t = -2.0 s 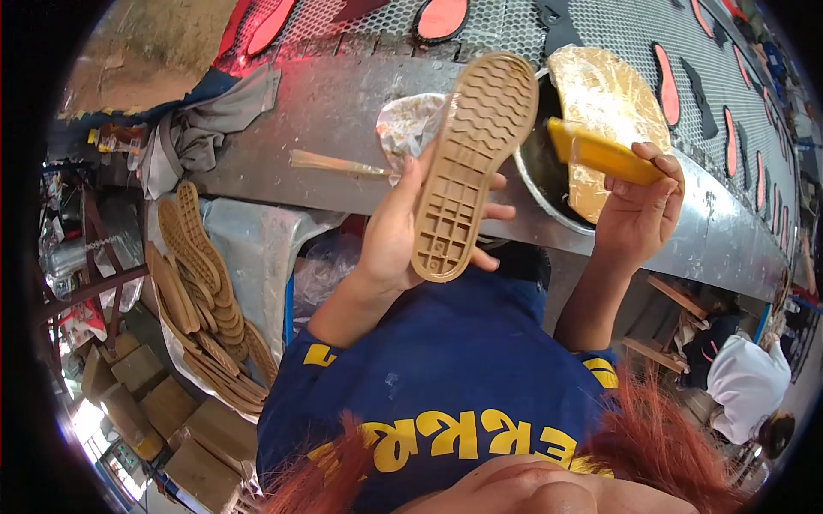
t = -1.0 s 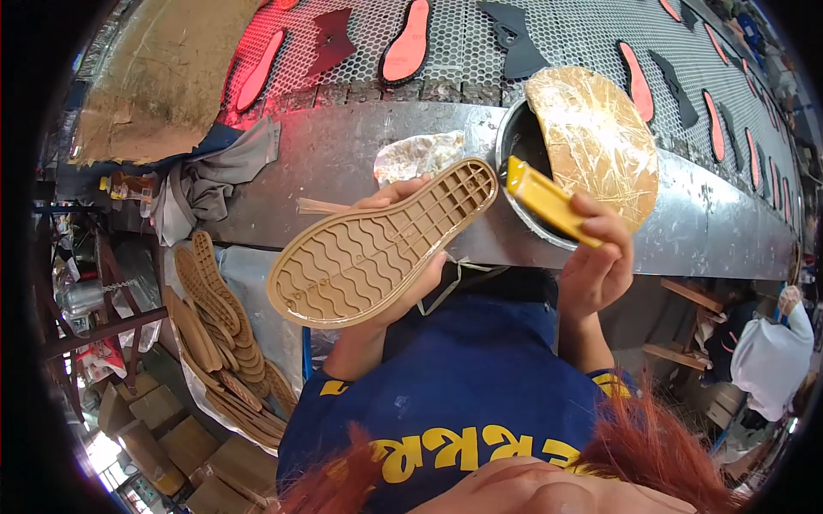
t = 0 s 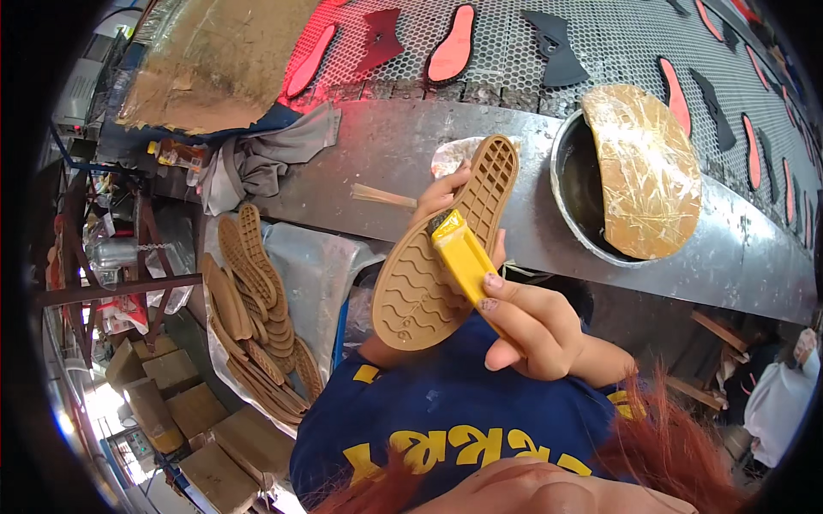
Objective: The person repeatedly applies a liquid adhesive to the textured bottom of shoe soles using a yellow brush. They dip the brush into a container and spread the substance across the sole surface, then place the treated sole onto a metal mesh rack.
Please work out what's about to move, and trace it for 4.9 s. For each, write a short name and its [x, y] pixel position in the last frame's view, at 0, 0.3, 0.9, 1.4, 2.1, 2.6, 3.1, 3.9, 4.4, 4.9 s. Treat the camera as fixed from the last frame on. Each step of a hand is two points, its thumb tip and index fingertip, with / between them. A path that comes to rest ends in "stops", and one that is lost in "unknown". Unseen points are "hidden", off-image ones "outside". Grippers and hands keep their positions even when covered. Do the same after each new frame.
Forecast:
yellow glue brush: [465, 263] [427, 284] [419, 303] [541, 254] [456, 250] [433, 290] [465, 243] [618, 201] [566, 185] [560, 199]
tan rubber shoe sole: [446, 247] [452, 246] [463, 250] [420, 215] [439, 222] [436, 220] [439, 217] outside stops
left hand: [502, 244]/[459, 188] [508, 254]/[487, 185] [501, 239]/[506, 195] [467, 241]/[459, 175] [380, 191]/[466, 172] [387, 173]/[469, 162] [391, 180]/[465, 174] [448, 89]/[446, 70] [250, 271]/[214, 282] [220, 292]/[215, 299]
right hand: [475, 362]/[493, 300] [451, 401]/[457, 330] [465, 415]/[460, 347] [538, 284]/[556, 283] [483, 269]/[463, 253] [473, 297]/[452, 285] [481, 236]/[472, 224] [646, 219]/[648, 199] [582, 193]/[578, 180] [565, 198]/[558, 186]

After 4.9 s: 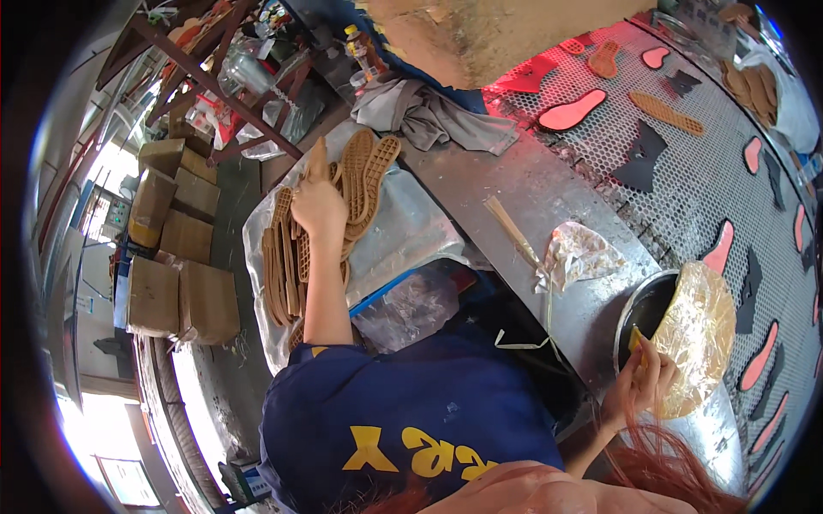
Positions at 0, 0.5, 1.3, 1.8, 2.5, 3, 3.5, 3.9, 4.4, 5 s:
yellow glue brush: [639, 350] [640, 348] [647, 344] [675, 357] [671, 348] [638, 356] [600, 373] [582, 395] [598, 402] [668, 387]
tan rubber shoe sole: [316, 170] [463, 160] [489, 131] [574, 219] [616, 349] [616, 351] [617, 329] [620, 322] [621, 338] [622, 343]
tan rubber shoe sole: hidden [462, 196] [513, 203] stops
left hand: [330, 181]/[319, 182] [396, 146]/[394, 145] [516, 148]/[504, 136] [557, 209]/[588, 236] [580, 333]/[613, 336] [584, 339]/[614, 337] [590, 292]/[626, 311] [593, 272]/[637, 310] [602, 278]/[638, 321] [606, 303]/[633, 329]
right hand: [641, 352]/[646, 340] [641, 355]/[647, 347] [644, 355]/[651, 349] [690, 396]/[690, 373] [653, 409]/[667, 377] [638, 417]/[640, 390] [596, 425]/[604, 400] [589, 448]/[589, 423] [646, 425]/[625, 418] [703, 425]/[694, 414]

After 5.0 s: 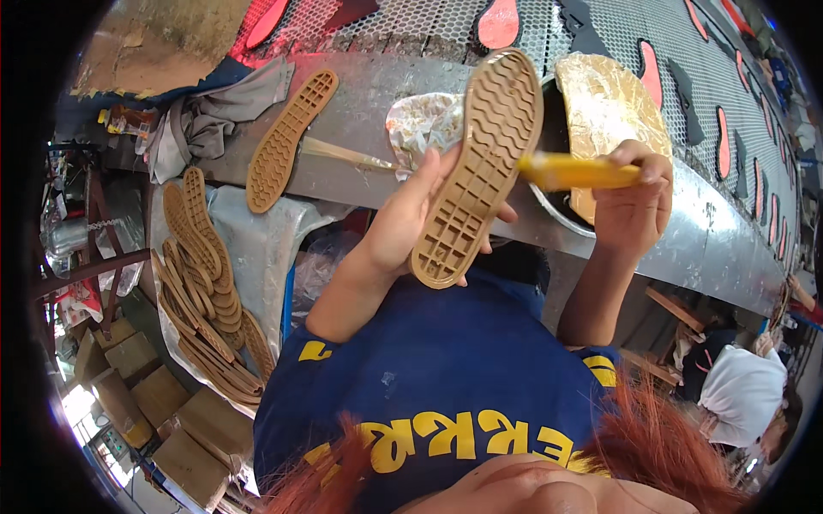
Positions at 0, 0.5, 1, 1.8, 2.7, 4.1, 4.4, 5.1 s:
yellow glue brush: [581, 171] [561, 170] [576, 177] [455, 232] [414, 267] [520, 134] [464, 246] [486, 227]
tan rubber shoe sole: [481, 167] [399, 187] [418, 200] [439, 222] [436, 225] [445, 207] stops
left hand: [423, 143]/[489, 145] [443, 188]/[388, 116] [468, 198]/[416, 130] [488, 203]/[458, 128] [470, 206]/[493, 165] [383, 142]/[491, 158] [396, 140]/[495, 152] [424, 135]/[498, 129]
right hand: [662, 183]/[639, 178] [576, 175]/[575, 170] [633, 224]/[607, 199] [470, 336]/[477, 277] [443, 382]/[449, 331] [538, 187]/[543, 167] [501, 254]/[493, 243] [504, 259]/[494, 261]

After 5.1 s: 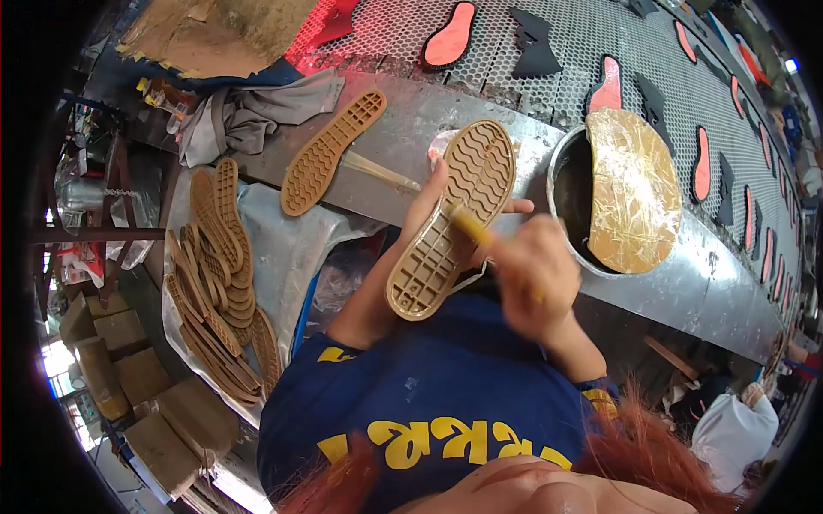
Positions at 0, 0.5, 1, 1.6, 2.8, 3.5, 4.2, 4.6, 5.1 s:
yellow glue brush: [482, 235] [589, 205] [644, 226] [588, 225] [563, 201] [575, 183] [554, 173] [532, 189] [525, 222]
tan rubber shoe sole: [454, 218] [474, 221] outside stops
tan rubber shoe sole: [331, 150] [331, 150] [331, 150] [331, 148] [366, 79] [484, 189] [497, 206] [495, 202] [501, 192]
left hand: [438, 156]/[502, 157] [456, 162]/[498, 163] [546, 27]/[527, 1] [327, 196]/[275, 166] [368, 124]/[364, 126] [431, 201]/[486, 213] [439, 221]/[498, 232] [435, 215]/[494, 229] [447, 191]/[504, 206]
right hand: [496, 266]/[486, 263] [602, 221]/[613, 207] [659, 246]/[669, 235] [588, 222]/[592, 211] [570, 202]/[568, 191] [585, 219]/[590, 199] [544, 201]/[562, 184] [536, 224]/[547, 202] [532, 255]/[541, 233]

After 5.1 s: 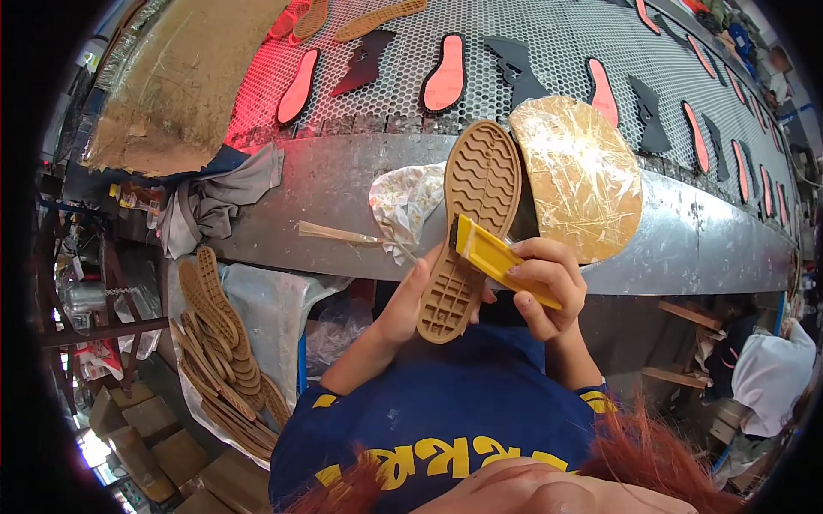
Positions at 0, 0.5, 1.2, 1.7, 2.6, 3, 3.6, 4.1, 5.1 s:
yellow glue brush: [499, 261] [497, 307] [504, 308] [568, 226] [547, 224] [471, 239] [373, 295] [355, 317] [365, 342]
tan rubber shoe sole: [471, 231] [477, 211] [496, 229] [490, 228] [374, 278] [371, 287] [386, 286] [422, 280] [439, 276]
left hand: [412, 251]/[478, 243] [411, 219]/[492, 216] [412, 215]/[492, 220] [417, 223]/[488, 235] [436, 264]/[394, 215] [436, 267]/[391, 216] [431, 273]/[397, 215] [403, 278]/[418, 228] [431, 293]/[460, 251]
right hand: [514, 293]/[518, 268] [512, 341]/[513, 314] [545, 305]/[526, 309] [620, 228]/[606, 218] [576, 235]/[575, 227] [487, 283]/[497, 255] [391, 368]/[394, 324] [383, 406]/[378, 360] [415, 405]/[419, 366]

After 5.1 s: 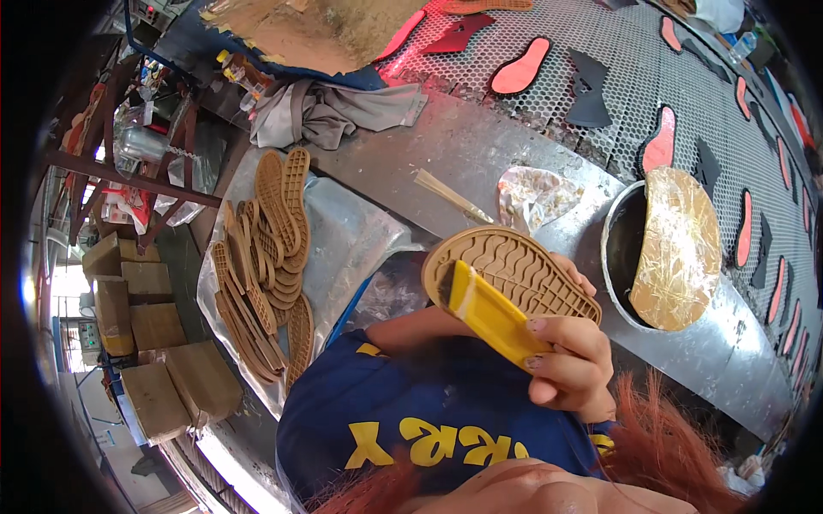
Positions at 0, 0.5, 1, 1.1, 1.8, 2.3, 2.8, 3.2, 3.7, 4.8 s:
yellow glue brush: [495, 317] [621, 239] [613, 243] [632, 232] [574, 269] [636, 255] [659, 275] [654, 249] [639, 246] [618, 247]
tan rubber shoe sole: [511, 279] [487, 232] [496, 241] [495, 244] [523, 237] [511, 230] [552, 15] stops
tan rubber shoe sole: [270, 195] [270, 195] [270, 195] [270, 195] [270, 195] [270, 195] [270, 195] [270, 195] [269, 181] [473, 141]
tan rubber shoe sole: [297, 199] [297, 199] [297, 199] [297, 199] [297, 199] [297, 199] [297, 199] [297, 199] [286, 177] [486, 162]
left hand: [555, 296]/[584, 271] [480, 216]/[550, 263] [501, 221]/[558, 269] [507, 227]/[561, 273] [529, 211]/[580, 240] [525, 203]/[572, 228] [594, 67]/[596, 67] [401, 175]/[359, 139] [298, 209]/[274, 197] [452, 175]/[460, 159]
right hand: [517, 394]/[537, 359] [623, 264]/[641, 263] [625, 268]/[634, 260] [635, 257]/[644, 250] [585, 299]/[591, 294] [648, 269]/[661, 263] [670, 287]/[678, 284] [673, 266]/[677, 263] [656, 260]/[660, 256] [640, 259]/[637, 248]

